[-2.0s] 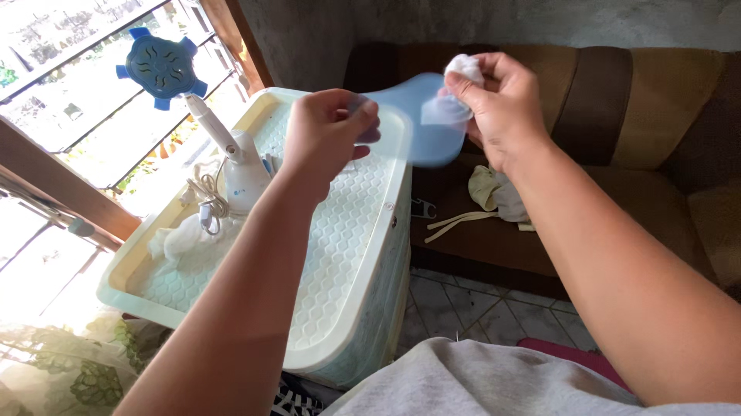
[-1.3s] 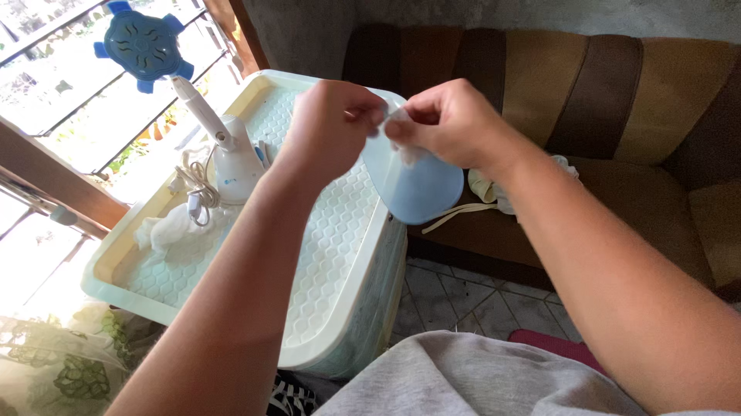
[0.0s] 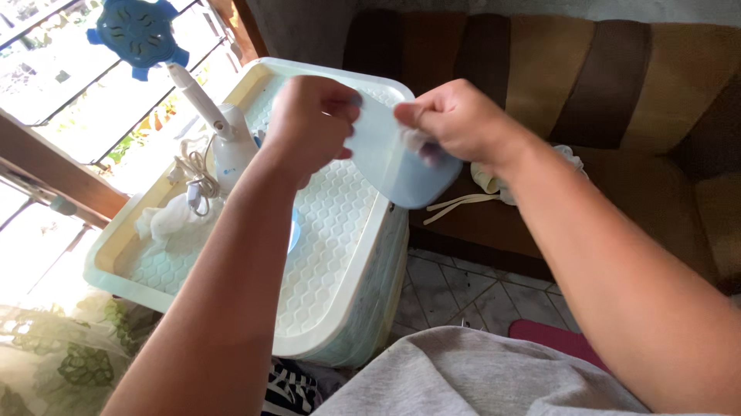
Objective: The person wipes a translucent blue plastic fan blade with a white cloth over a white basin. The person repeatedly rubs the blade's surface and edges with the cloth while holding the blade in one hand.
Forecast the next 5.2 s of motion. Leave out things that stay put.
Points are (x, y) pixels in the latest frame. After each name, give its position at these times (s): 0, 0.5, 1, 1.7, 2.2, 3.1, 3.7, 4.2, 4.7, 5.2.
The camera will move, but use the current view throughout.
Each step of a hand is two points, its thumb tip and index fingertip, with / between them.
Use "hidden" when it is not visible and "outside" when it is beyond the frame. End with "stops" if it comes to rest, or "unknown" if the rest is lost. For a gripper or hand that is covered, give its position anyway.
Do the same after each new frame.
translucent blue fan blade: (399, 154) (410, 165) (384, 125) (340, 78) (319, 87) (342, 72) (334, 128) (339, 119) (326, 124) (326, 122)
small white wiping cloth: (417, 140) (432, 130) (408, 94) (369, 104) (367, 122) (420, 104) (381, 151) (363, 138) (346, 126) (346, 119)
left hand: (352, 117)/(360, 105) (371, 145)/(371, 146) (355, 102)/(373, 114) (312, 105)/(332, 91) (300, 115)/(322, 103) (368, 94)/(372, 97) (313, 114)/(339, 112) (303, 87)/(344, 86) (282, 107)/(332, 101) (290, 107)/(338, 103)
right hand: (392, 108)/(405, 144) (414, 109)/(414, 124) (394, 63)/(413, 104) (360, 85)/(370, 115) (355, 127)/(367, 123) (411, 65)/(395, 84) (358, 148)/(360, 151) (362, 138)/(347, 114) (340, 165)/(342, 116) (333, 164)/(348, 116)

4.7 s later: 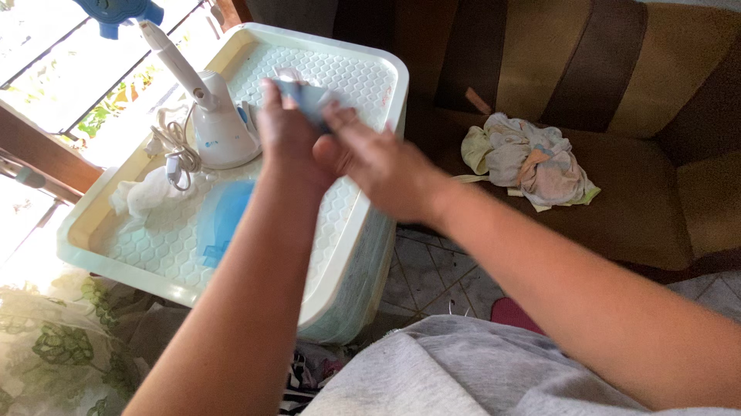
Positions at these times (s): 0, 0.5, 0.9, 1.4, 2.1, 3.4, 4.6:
translucent blue fan blade: (310, 102) (311, 99) (367, 140) (352, 90) (264, 65) (328, 89) (388, 84)
small white wiping cloth: (331, 102) (332, 95) hidden hidden (389, 98) (314, 89) (348, 92)
left hand: (262, 81)/(317, 77) (271, 82)/(323, 79) (305, 78)/(381, 88) (314, 62)/(324, 76) (286, 78)/(262, 54) (267, 71)/(338, 72) (298, 60)/(373, 67)
right hand: (324, 143)/(327, 92) (316, 142)/(334, 93) (348, 94)/(345, 75) (363, 98)/(355, 74) (384, 75)/(382, 83) (320, 105)/(309, 79) (368, 126)/(349, 75)

